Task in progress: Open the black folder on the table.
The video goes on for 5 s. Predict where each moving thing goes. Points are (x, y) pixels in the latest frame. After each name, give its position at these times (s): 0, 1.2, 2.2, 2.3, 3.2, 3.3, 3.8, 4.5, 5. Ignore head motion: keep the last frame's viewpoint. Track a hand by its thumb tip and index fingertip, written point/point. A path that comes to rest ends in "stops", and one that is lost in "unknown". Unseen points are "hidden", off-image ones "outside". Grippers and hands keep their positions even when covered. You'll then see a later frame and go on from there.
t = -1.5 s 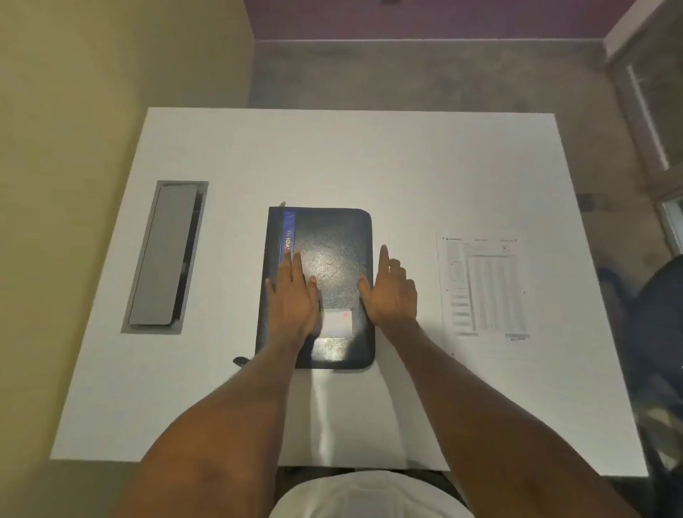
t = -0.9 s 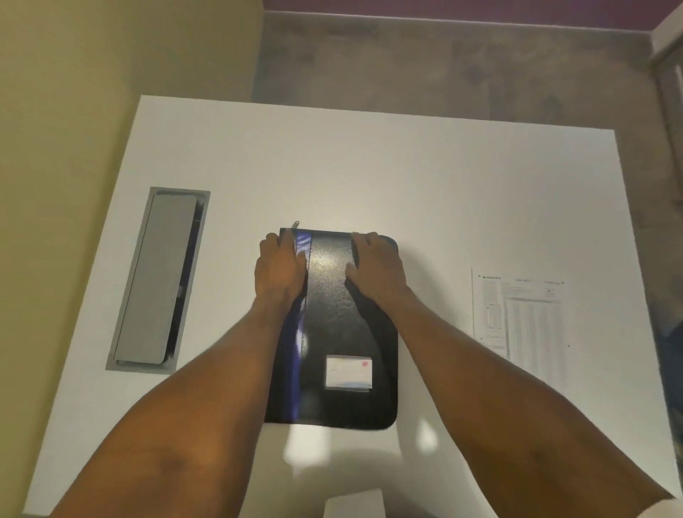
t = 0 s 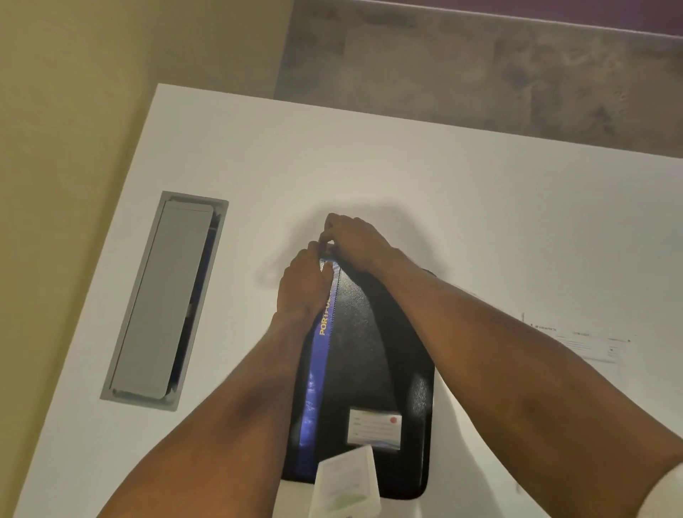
black zippered portfolio folder: (365, 368) (362, 370) (353, 360) (351, 360) (357, 363) (356, 363) (363, 358) (368, 356) (367, 365)
left hand: (326, 260)/(322, 254) (310, 260)/(318, 259) (448, 312)/(426, 265) (439, 310)/(426, 266) (427, 394)/(423, 323) (397, 464)/(408, 378) (354, 496)/(378, 436) (357, 500)/(374, 444) (344, 505)/(355, 461)
right hand: (329, 248)/(322, 249) (455, 279)/(441, 276) (442, 334)/(439, 338) (438, 341)/(438, 336) (438, 473)/(433, 465) (441, 472)/(433, 466) (428, 512)/(424, 510) (287, 510)/(297, 492) outside

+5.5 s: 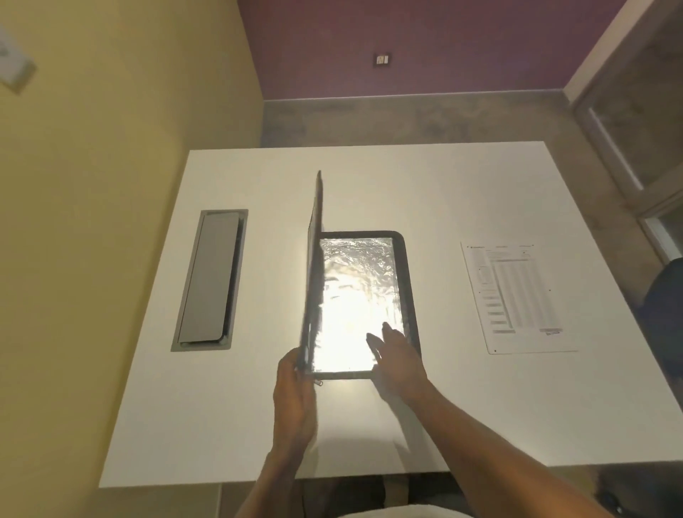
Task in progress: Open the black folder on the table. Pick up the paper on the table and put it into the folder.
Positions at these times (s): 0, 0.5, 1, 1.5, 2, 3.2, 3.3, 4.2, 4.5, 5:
black zippered portfolio folder: (347, 299) (306, 304) (305, 310) stops
printed white paper sheets: (515, 295) (515, 295) (515, 295) (515, 295) (515, 295) (515, 295) (519, 294) (535, 246) (537, 241) (532, 249)
left hand: (309, 362)/(305, 346) (244, 375)/(250, 373) (246, 386)/(256, 398) (316, 324)/(299, 312) (464, 283)/(441, 266) (489, 291)/(479, 301) (488, 292)/(494, 299) (527, 233)/(516, 227) (524, 239)/(524, 225) (523, 247)/(519, 235)
right hand: (380, 362)/(371, 333) (389, 367)/(377, 337) (388, 369)/(378, 336) (394, 327)/(394, 296) (515, 277)/(526, 257) (550, 293)/(560, 282) (549, 293)/(560, 282) (561, 242)/(548, 234) (559, 243)/(556, 237) (548, 257)/(546, 250)

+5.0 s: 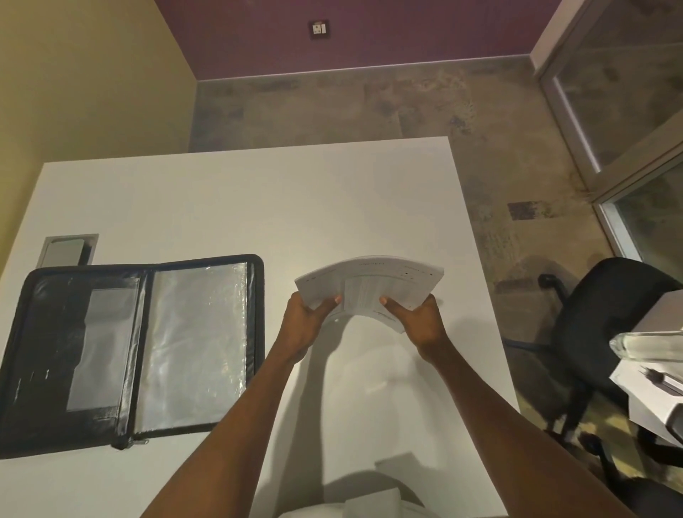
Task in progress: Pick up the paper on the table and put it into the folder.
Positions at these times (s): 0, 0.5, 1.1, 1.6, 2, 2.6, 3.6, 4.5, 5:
printed white paper sheets: (366, 289) (359, 282) (246, 311) (193, 308) (214, 275) (216, 258) (215, 211) (163, 200) (172, 216)
left hand: (341, 294)/(339, 279) (337, 290)/(335, 278) (197, 309)/(209, 300) (142, 316)/(147, 311) (144, 277)/(151, 275) (151, 274)/(158, 274) (161, 275)/(167, 277) (164, 273)/(167, 275) (204, 272)/(202, 272)
right hand: (383, 299)/(392, 287) (379, 291)/(384, 275) (272, 315)/(275, 298) (213, 306)/(219, 294) (236, 274)/(235, 267) (243, 261)/(234, 257) (235, 217)/(241, 208) (190, 200)/(193, 193) (193, 216)/(194, 213)

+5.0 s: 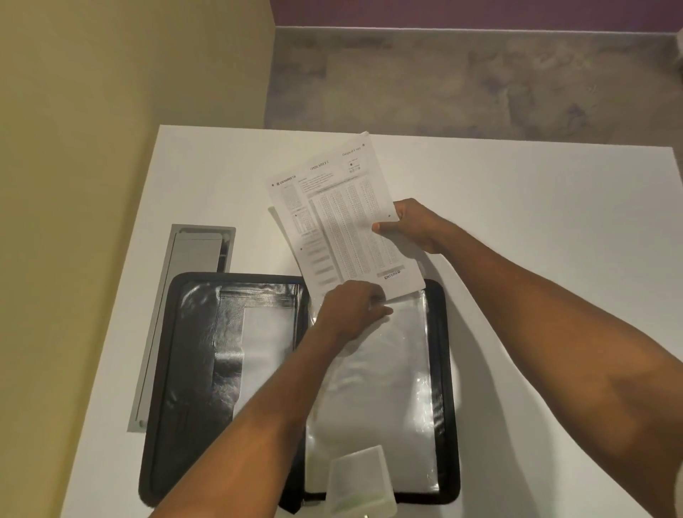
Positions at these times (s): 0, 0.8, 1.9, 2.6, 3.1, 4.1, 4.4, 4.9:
printed white paper sheets: (346, 224) (352, 238) (361, 259) (367, 295) (368, 308) (372, 375) (374, 391) (372, 396)
left hand: (391, 306)/(380, 301) (416, 313)/(424, 311) (416, 286)/(415, 288) (416, 295)/(411, 300) (415, 293)/(420, 303) (422, 303)/(428, 307) (423, 299)/(419, 296) (387, 302)/(390, 289)
right hand: (375, 229)/(370, 223) (379, 235)/(378, 231) (390, 254)/(392, 255) (415, 289)/(430, 287) (414, 259)/(419, 263) (434, 292)/(426, 304) (432, 317)/(440, 315) (423, 309)/(423, 312)

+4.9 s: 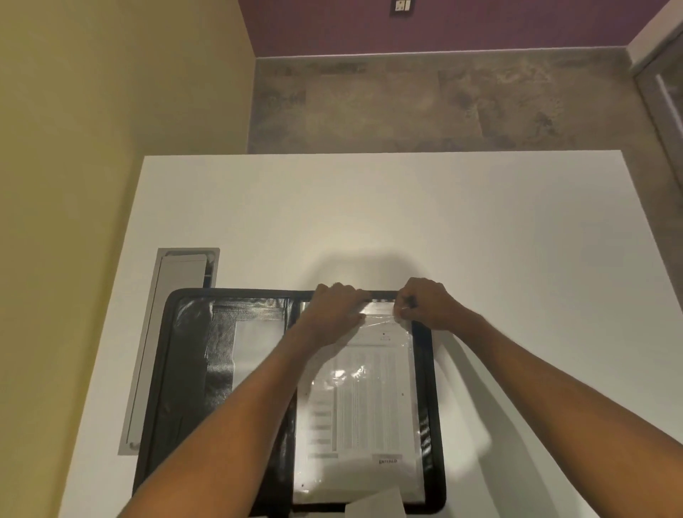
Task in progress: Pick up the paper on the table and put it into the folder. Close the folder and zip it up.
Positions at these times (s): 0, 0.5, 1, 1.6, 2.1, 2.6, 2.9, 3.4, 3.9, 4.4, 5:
black zippered portfolio folder: (291, 402) (291, 402) (291, 402) (291, 402) (291, 402) (291, 402) (293, 393) (317, 403) (329, 449) (406, 475) (399, 399)
printed white paper sheets: (356, 402) (360, 400) (357, 409) (370, 413) (370, 413) (370, 413) (370, 413) (370, 413) (370, 413) (370, 413) hidden
left hand: (365, 309)/(368, 297) (327, 308)/(326, 309) (324, 303)/(321, 306) (337, 309)/(336, 302) (366, 371)/(380, 337) (236, 324)/(222, 294) (175, 344)/(151, 333) (189, 362)/(181, 372) (215, 348)/(212, 368) (373, 359)/(370, 367) (427, 450)/(410, 392)
right hand: (400, 314)/(400, 316) (401, 310)/(403, 313) (398, 308)/(400, 311) (425, 319)/(416, 310) (379, 443)/(392, 402) (388, 487)/(395, 442) (408, 505)/(414, 458) (439, 506)/(442, 458) outside/(330, 465) outside/(393, 474) (494, 487)/(488, 458)

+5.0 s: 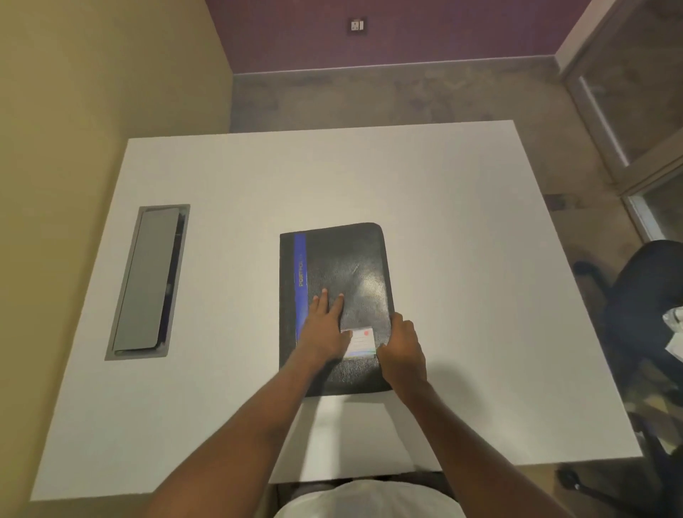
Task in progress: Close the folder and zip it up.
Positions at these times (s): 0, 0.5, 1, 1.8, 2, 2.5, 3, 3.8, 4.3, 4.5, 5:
black zippered portfolio folder: (335, 309) (335, 308) (341, 306) (343, 303) (344, 304) (342, 305) (341, 306) (337, 310) (337, 313) (337, 316) (337, 322)
left hand: (349, 331)/(338, 292) (340, 332)/(336, 299) (287, 388)/(289, 366) (274, 399)/(282, 405) (270, 400)/(279, 404) (265, 401)/(273, 410) (327, 411)/(320, 364) (384, 391)/(390, 344) (381, 396)/(386, 350) (381, 395)/(386, 350) (371, 405)/(379, 353)
right hand: (393, 343)/(391, 326) (388, 352)/(387, 333) (327, 391)/(325, 397) (296, 408)/(293, 413) (299, 403)/(301, 408) (350, 402)/(353, 409) (391, 397)/(394, 405) (409, 382)/(412, 385) (409, 321)/(409, 324) (402, 296)/(405, 299) (391, 242)/(394, 245)

